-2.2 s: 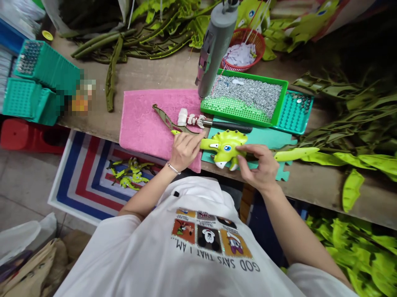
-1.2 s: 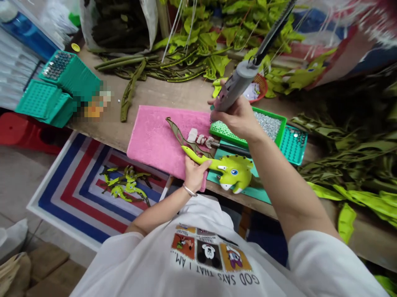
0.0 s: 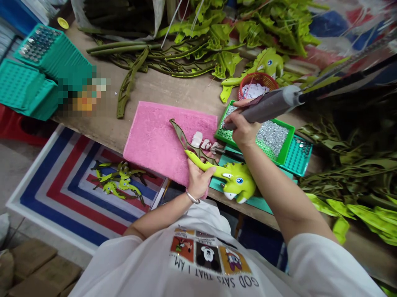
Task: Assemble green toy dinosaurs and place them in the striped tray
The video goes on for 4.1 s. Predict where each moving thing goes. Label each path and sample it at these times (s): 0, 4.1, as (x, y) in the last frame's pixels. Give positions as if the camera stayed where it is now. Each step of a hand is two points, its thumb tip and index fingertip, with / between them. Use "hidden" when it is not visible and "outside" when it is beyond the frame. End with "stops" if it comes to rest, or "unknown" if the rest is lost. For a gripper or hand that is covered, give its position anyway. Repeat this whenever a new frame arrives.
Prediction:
gray electric screwdriver: (265, 107) (386, 215)
right hand: (230, 111)/(239, 111) (313, 193)/(315, 179)

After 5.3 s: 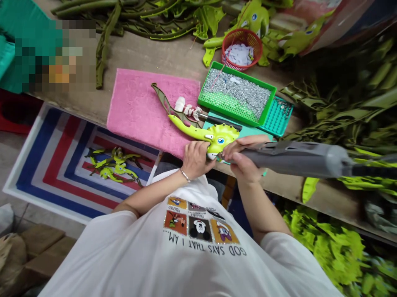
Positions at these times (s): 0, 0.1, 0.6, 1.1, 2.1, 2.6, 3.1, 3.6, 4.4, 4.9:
green triceratops toy bow: (220, 140) (221, 140) (216, 134) (195, 137) (198, 136) (198, 135) (197, 135) (180, 131) stops
gray electric screwdriver: (288, 158) (274, 157) (247, 153) (324, 78) (304, 73) (280, 146) (277, 104) (275, 73) (307, 109) (263, 125)
left hand: (216, 158)/(210, 146) (216, 157)/(211, 147) (213, 153)/(210, 150) (189, 153)/(186, 141) (209, 151)/(210, 120) (212, 149)/(210, 120) (207, 150)/(209, 120) (200, 152)/(201, 120) (213, 153)/(210, 131) (212, 153)/(210, 131)
right hand: (233, 154)/(237, 146) (227, 155)/(232, 146) (210, 160)/(215, 153) (272, 79)/(272, 81) (254, 73)/(256, 81) (228, 147)/(235, 136) unknown

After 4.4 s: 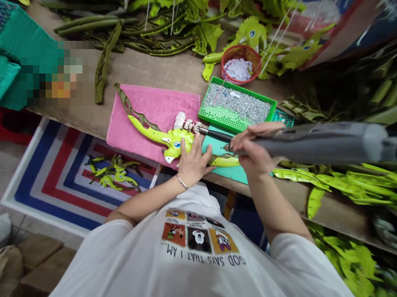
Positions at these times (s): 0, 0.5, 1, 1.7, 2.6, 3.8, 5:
gray electric screwdriver: (313, 143) (266, 148) (293, 92) (293, 93) (259, 155) (368, 120) (319, 104)
left hand: (214, 167)/(211, 145) (213, 166)/(211, 145) (215, 166)/(209, 145) (215, 166)/(210, 145) (214, 165)/(210, 145) (219, 165)/(231, 154) (212, 161)/(227, 149)
right hand: (247, 138)/(253, 128) (220, 153)/(226, 149) (245, 99)/(244, 98) (241, 101)/(243, 99) (218, 163)/(221, 158) (277, 117)/(276, 114) (257, 120)/(259, 106)

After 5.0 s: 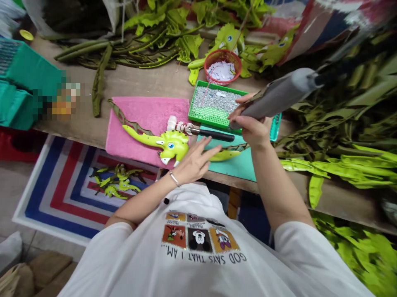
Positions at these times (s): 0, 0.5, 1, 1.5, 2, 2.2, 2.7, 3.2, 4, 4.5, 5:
green triceratops toy bow: (174, 146) (173, 155) (137, 175) (140, 171) (143, 174) (143, 173) (144, 174) (140, 175) (124, 168) (146, 139) (150, 141)
gray electric screwdriver: (277, 95) (246, 91) (234, 90) (204, 86) stops
cloth-wrapped hammer with black handle: (198, 131) (198, 131) (198, 131) (197, 133) (175, 151) (161, 158) (163, 147) (175, 117) (206, 141) stops
left hand: (206, 159)/(218, 146) (151, 155)/(161, 135) (128, 186)/(119, 169) (134, 185)/(125, 166) (142, 186)/(130, 168) (142, 186)/(130, 169) (142, 187)/(131, 170) (134, 189)/(125, 168) (130, 184)/(130, 180) (146, 154)/(149, 150) (155, 157)/(153, 154)
right hand: (237, 115)/(239, 103) (220, 112)/(225, 108) (210, 114)/(221, 97) (200, 137)/(201, 133) (174, 160)/(166, 149) (164, 164)/(156, 157) (167, 156)/(156, 143) (178, 131)/(172, 116) (220, 103)/(215, 102) (222, 98)/(217, 98) (178, 122)/(180, 118)

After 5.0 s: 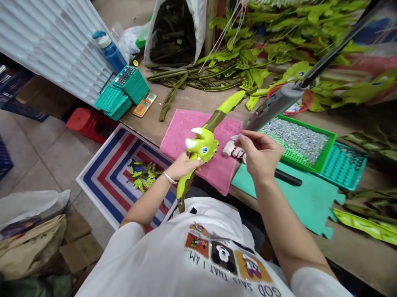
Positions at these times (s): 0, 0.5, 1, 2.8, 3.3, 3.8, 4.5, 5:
green triceratops toy bow: (203, 148) (201, 147) (201, 145) (158, 150) (144, 181) (147, 166) hidden hidden
green dinosaur half shell with olive limb: (242, 80) (242, 80) (242, 80) (242, 80) (242, 80) (242, 80) (216, 70) (206, 91)
left hand: (204, 163)/(201, 159) (205, 162)/(201, 158) (206, 163)/(204, 155) (169, 166)/(165, 162) (144, 173)/(148, 172) (149, 154)/(148, 155) (221, 72)/(217, 61) (184, 104)/(188, 82)
right hand: (240, 138)/(241, 135) (289, 131)/(290, 130) (210, 145)/(213, 144) (192, 156)/(197, 138) (211, 171)/(213, 170) (223, 171)/(223, 171) (277, 182)/(272, 181) (362, 166)/(363, 156)

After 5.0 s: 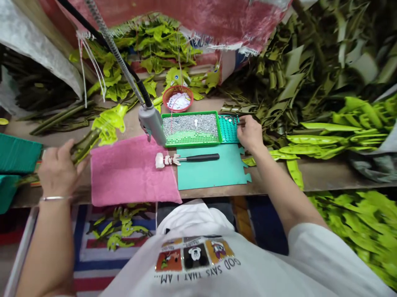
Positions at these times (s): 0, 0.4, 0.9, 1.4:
green dinosaur half shell with olive limb: (93, 137) (162, 192) (183, 181) (181, 179)
left hand: (87, 154)/(73, 133) (154, 199)/(150, 179) (180, 189)/(176, 171) (181, 186)/(177, 170)
right hand: (240, 128)/(237, 121) (238, 128)/(241, 122) (211, 171)/(214, 164) (207, 184)/(202, 179)

